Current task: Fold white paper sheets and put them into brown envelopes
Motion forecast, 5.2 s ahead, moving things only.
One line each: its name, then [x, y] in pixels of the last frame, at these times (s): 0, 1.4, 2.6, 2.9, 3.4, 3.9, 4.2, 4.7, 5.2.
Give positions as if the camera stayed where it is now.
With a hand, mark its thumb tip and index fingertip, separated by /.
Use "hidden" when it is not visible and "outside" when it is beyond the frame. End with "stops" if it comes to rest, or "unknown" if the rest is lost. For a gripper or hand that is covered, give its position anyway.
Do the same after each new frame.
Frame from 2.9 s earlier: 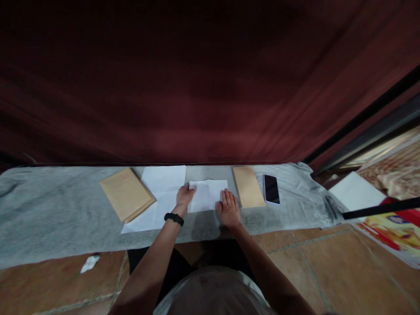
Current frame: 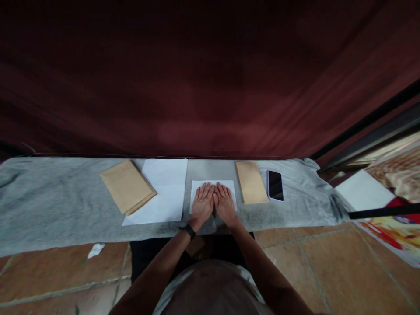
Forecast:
left hand: [211, 198]/[212, 187] [208, 205]/[205, 193] [219, 196]/[217, 184] [209, 196]/[204, 184] [209, 202]/[207, 189] [206, 214]/[204, 200] [206, 214]/[203, 201] [202, 211]/[199, 201] [215, 208]/[215, 195]
right hand: [215, 197]/[213, 188] [221, 196]/[226, 185] [227, 217]/[232, 203] [228, 216]/[232, 202] [216, 197]/[217, 187] [220, 184]/[218, 179] [223, 185]/[221, 186] [227, 193]/[226, 195] [222, 206]/[221, 194]

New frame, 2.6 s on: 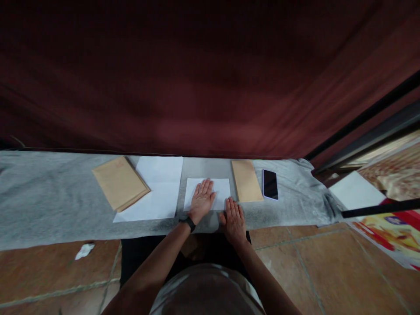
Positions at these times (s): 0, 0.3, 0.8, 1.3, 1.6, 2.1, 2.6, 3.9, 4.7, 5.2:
left hand: [214, 194]/[212, 183] [204, 193]/[200, 182] [204, 199]/[202, 187] [201, 212]/[199, 198] [200, 212]/[198, 198] [196, 208]/[194, 198] [209, 206]/[210, 193] [194, 207]/[195, 208] [189, 221]/[198, 214] [190, 216]/[197, 213]
right hand: [222, 214]/[227, 201] [222, 214]/[227, 200] [211, 195]/[212, 185] [215, 182]/[214, 178] [218, 183]/[217, 184] [222, 191]/[221, 194] [216, 203]/[216, 192] [215, 207]/[216, 195] [223, 217]/[215, 212] [225, 215]/[217, 210]

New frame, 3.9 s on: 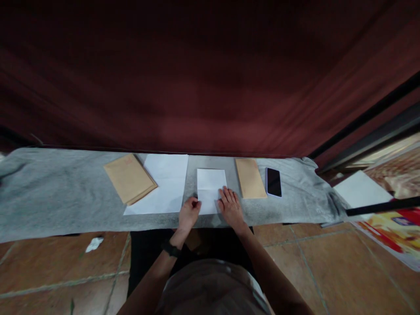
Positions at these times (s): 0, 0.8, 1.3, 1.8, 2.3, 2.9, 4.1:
folded white paper sheet: [213, 190] [212, 194] [211, 195] [211, 195] [215, 188] [205, 183] [211, 188]
left hand: [200, 202]/[200, 203] [194, 215]/[203, 208] [196, 211]/[202, 207] [193, 209]/[203, 206] [201, 198]/[204, 200] [206, 199]/[203, 200] [207, 208]/[206, 196]
right hand: [220, 202]/[220, 191] [227, 212]/[220, 207] [229, 210]/[221, 206] [230, 211]/[221, 204] [234, 190]/[233, 181] [232, 193]/[230, 191] [231, 203]/[233, 197]

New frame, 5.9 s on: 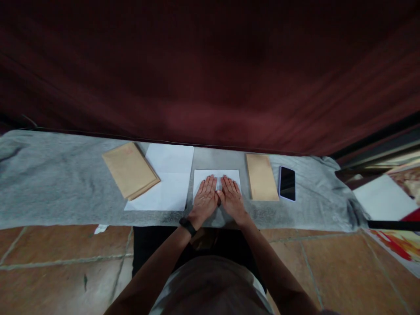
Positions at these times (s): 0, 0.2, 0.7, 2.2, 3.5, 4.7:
left hand: [215, 192]/[216, 179] [210, 191]/[208, 178] [217, 186]/[219, 174] [213, 213]/[211, 197] [212, 190]/[211, 177] unknown
right hand: [219, 192]/[221, 179] [225, 191]/[230, 178] [217, 182]/[216, 172] [227, 208]/[232, 193] [226, 185]/[230, 175] [227, 180]/[233, 171]

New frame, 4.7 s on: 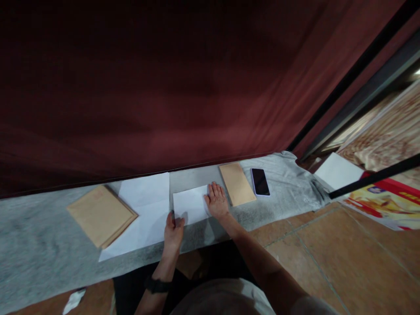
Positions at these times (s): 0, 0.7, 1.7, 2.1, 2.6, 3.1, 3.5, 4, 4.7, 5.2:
folded white paper sheet: [193, 204] [194, 189] [200, 205] [200, 205] [201, 204] [201, 205] [200, 204] [201, 203] [201, 205] [201, 208]
right hand: [206, 196]/[210, 185] [209, 201]/[204, 190] [209, 219]/[206, 207] [207, 222]/[204, 209] [213, 221]/[218, 205] [206, 214]/[205, 201] [210, 210]/[214, 197] [201, 201]/[201, 191] [213, 204]/[218, 192] [220, 205]/[222, 203]

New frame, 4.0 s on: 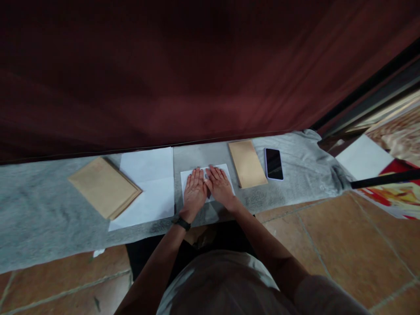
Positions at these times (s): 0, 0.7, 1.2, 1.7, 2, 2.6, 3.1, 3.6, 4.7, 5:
folded white paper sheet: [207, 183] [206, 185] [207, 188] [214, 190] [211, 190] [207, 190] [207, 192] [207, 188] [206, 182] [206, 185]
left hand: [204, 184]/[202, 172] [203, 188]/[194, 174] [207, 206]/[205, 192] [213, 214]/[213, 198] [200, 210]/[213, 196] [196, 210]/[206, 198] [199, 214]/[205, 208] [195, 208]/[197, 204] [189, 186]/[191, 188] [192, 194]/[192, 198]
right hand: [207, 180]/[207, 170] [219, 184]/[225, 172] [227, 187]/[229, 184] [229, 205]/[232, 206] [221, 211]/[220, 207] [227, 205]/[228, 202] [231, 210]/[222, 201] [227, 202]/[221, 199] [220, 185]/[219, 185] [223, 194]/[222, 194]

